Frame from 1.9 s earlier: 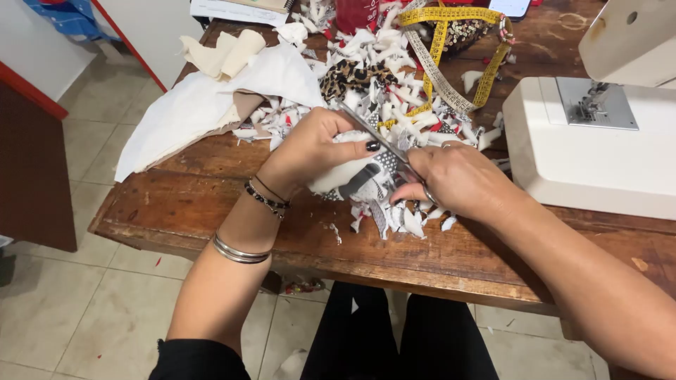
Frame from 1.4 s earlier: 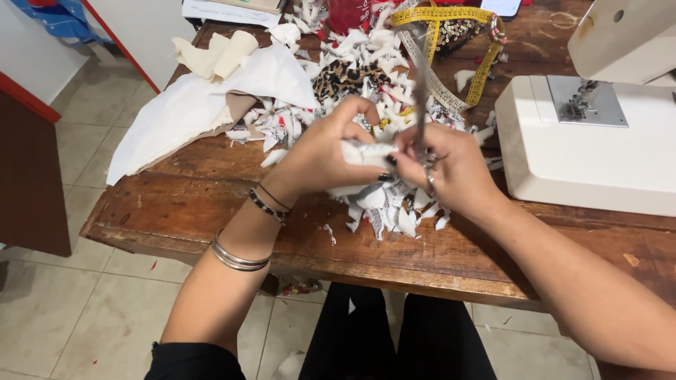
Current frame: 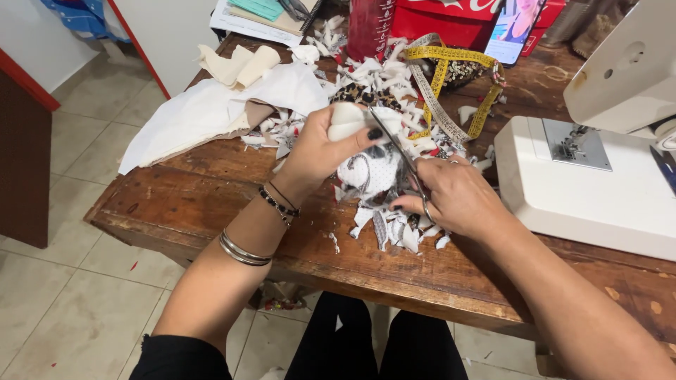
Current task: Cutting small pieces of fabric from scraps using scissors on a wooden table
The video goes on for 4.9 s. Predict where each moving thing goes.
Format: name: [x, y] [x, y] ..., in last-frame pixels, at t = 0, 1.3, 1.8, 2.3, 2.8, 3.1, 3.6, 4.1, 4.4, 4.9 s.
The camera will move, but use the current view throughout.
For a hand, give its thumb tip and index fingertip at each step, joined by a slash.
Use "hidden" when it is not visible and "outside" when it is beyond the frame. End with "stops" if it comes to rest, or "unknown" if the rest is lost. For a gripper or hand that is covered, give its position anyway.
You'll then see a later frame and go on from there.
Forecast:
large metal scissors: [405, 158] [404, 162] [404, 165] [401, 160] [399, 166] [402, 172] [394, 162] [470, 126] [466, 132] [500, 119]
patterned white fabric scrap with padding: [362, 153] [371, 167] [371, 167] [369, 167] [365, 163] [373, 176] [357, 160] [391, 164] [385, 182] [409, 197]
left hand: [376, 138]/[374, 124] [390, 153]/[382, 148] [390, 151]/[385, 148] [388, 149]/[383, 149] [378, 150]/[373, 147] [392, 171]/[388, 166] [370, 139]/[364, 135] [396, 170]/[395, 133] [398, 176]/[414, 157] [403, 171]/[410, 161]
right hand: [392, 201]/[421, 190] [385, 208]/[408, 194] [389, 212]/[411, 200] [389, 209]/[413, 196] [386, 206]/[413, 203] [386, 215]/[409, 196] [387, 207]/[412, 204] [421, 159]/[424, 146] [412, 172]/[415, 163] [433, 156]/[438, 146]

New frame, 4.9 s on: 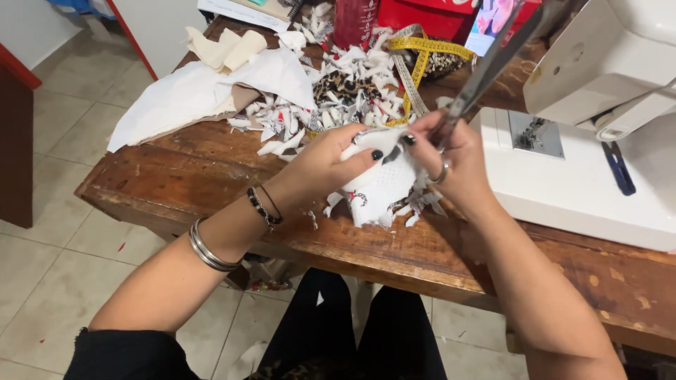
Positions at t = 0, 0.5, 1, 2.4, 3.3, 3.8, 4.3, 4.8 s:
large metal scissors: [457, 108] [416, 184] [409, 181] [413, 197] [414, 195] [417, 196] [437, 159] [473, 135]
patterned white fabric scrap with padding: [378, 176] [352, 151] [348, 153] [350, 187] [367, 212] [362, 210] [371, 198] [362, 212]
left hand: [372, 152]/[381, 144] [333, 135]/[348, 117] [321, 124]/[329, 103] [340, 154]/[352, 147] [374, 173]/[381, 175] [376, 166]/[384, 172] [360, 164]/[365, 149] [348, 210]/[350, 215]
right hand: [400, 140]/[405, 131] [407, 236]/[417, 206] [400, 238]/[419, 224] [402, 255]/[425, 237] [406, 250]/[429, 223] [412, 243]/[437, 229] [402, 209]/[403, 191] [412, 186]/[416, 186]

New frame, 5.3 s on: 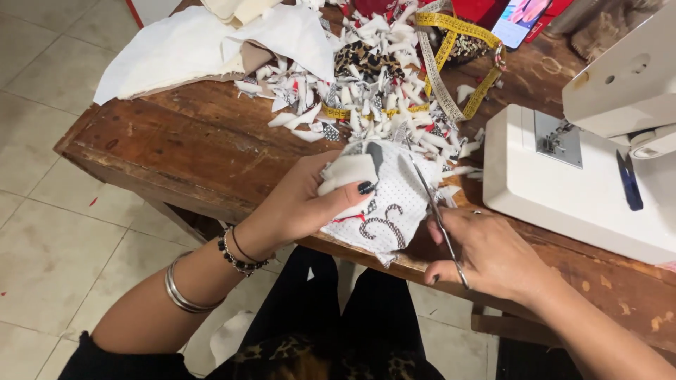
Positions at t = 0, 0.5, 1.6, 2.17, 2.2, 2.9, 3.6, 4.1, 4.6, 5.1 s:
large metal scissors: [435, 213] [439, 210] [438, 204] [436, 217] [435, 219] [438, 209] [438, 218] [448, 206] stops
patterned white fabric scrap with padding: [376, 197] [376, 195] [386, 166] [391, 188] [392, 188] [386, 192] [383, 199] [380, 191] [386, 209] [391, 215]
left hand: [359, 190]/[368, 186] [363, 180]/[377, 174] [370, 174]/[375, 160] [374, 190]/[383, 184] [376, 192]/[384, 186] [373, 196]/[383, 184] [369, 183]/[389, 165] [369, 184]/[382, 158] [379, 190]/[397, 178] [407, 186]/[413, 191]
right hand: [419, 281]/[438, 241] [429, 279]/[448, 252] [424, 265]/[444, 251] [424, 284]/[429, 254] [422, 284]/[429, 255] [439, 270]/[429, 244] [428, 286]/[446, 253] [434, 265]/[452, 250] [434, 269]/[456, 247] [433, 267]/[453, 242]

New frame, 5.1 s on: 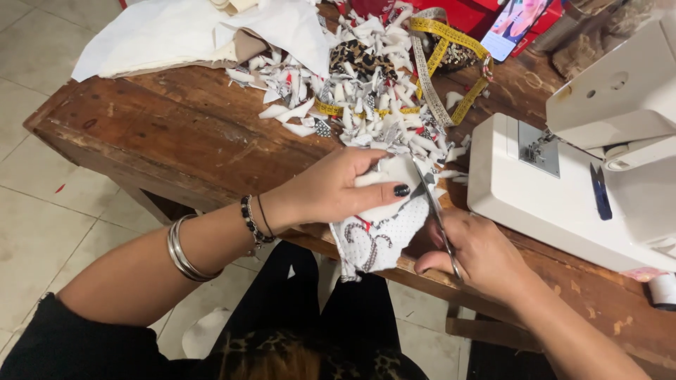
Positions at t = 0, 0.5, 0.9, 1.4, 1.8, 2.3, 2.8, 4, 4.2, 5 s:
large metal scissors: [435, 213] [432, 211] [429, 203] [424, 218] [422, 221] [422, 220] [426, 218] [414, 216] [419, 221] [475, 185]
patterned white fabric scrap with padding: [382, 213] [380, 216] [374, 218] [373, 221] [370, 222] [375, 220] [382, 217] [380, 220] [385, 219] [394, 198]
left hand: [401, 185]/[405, 191] [404, 175]/[404, 183] [399, 179]/[398, 191] [396, 221]/[383, 214] [394, 213]/[391, 215] [400, 211]/[399, 209] [407, 200]/[403, 212] [398, 203]/[374, 217] [408, 205]/[371, 199] [400, 168]/[411, 166]
right hand: [419, 268]/[438, 245] [414, 266]/[434, 243] [416, 259]/[435, 240] [419, 282]/[428, 219] [419, 277]/[435, 225] [414, 271]/[445, 239] [418, 270]/[438, 244] [409, 264]/[430, 245] [412, 273]/[401, 217] [434, 246]/[429, 210]

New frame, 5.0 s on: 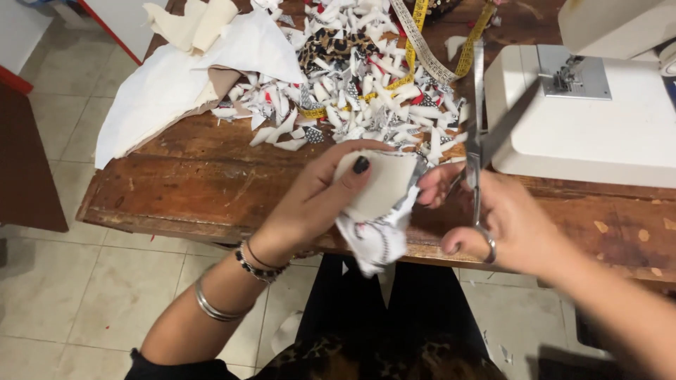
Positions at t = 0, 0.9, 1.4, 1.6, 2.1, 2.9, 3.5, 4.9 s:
large metal scissors: [474, 156] [535, 223] [496, 220] [503, 213] [459, 225] [443, 199] [438, 216] [442, 204]
patterned white fabric scrap with padding: [377, 203] [420, 247] [398, 236] [396, 229] [380, 215] [375, 211] [370, 197] [374, 209]
left hand: [369, 173]/[392, 160] [416, 331]/[362, 171] [386, 255]/[395, 230] [374, 241]/[381, 227] [376, 223]/[385, 202] [389, 209]/[375, 220] [381, 201]/[381, 187] [372, 202]/[372, 211]
right hand: [439, 240]/[432, 196] [453, 260]/[464, 225] [425, 244]/[434, 229] [434, 255]/[445, 234] [458, 299]/[463, 242] [447, 258]/[471, 241] [434, 280]/[444, 238] [447, 263]/[463, 234]

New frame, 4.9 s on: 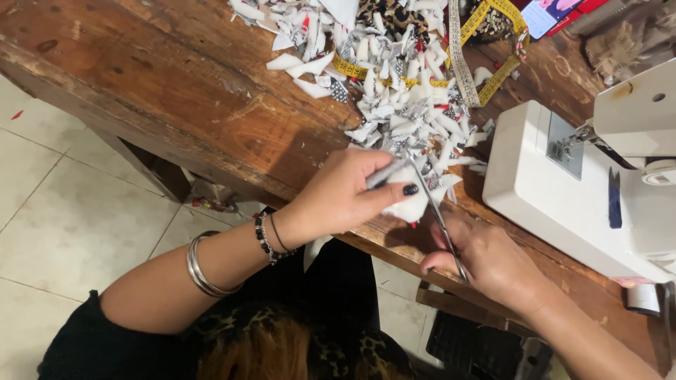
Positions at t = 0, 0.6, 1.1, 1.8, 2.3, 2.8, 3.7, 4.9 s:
large metal scissors: [435, 211] [442, 211] [439, 219] [436, 208] [431, 202] [441, 199] [432, 212] [422, 200]
patterned white fabric scrap with padding: [401, 193] [409, 186] [410, 189] [404, 184] [391, 178] [400, 182] [403, 208] [374, 198]
left hand: [403, 185]/[397, 195] [422, 183]/[416, 173] [421, 187]/[416, 182] [420, 180]/[421, 175] [414, 164]/[417, 159] [419, 179]/[425, 163] [426, 185]/[419, 179] [416, 189]/[380, 188]
right hand: [422, 266]/[442, 244] [420, 281]/[429, 228] [422, 284]/[431, 234] [420, 269]/[434, 239] [420, 266]/[439, 251] [425, 264]/[440, 228] [408, 266]/[427, 227] [413, 257]/[446, 229]

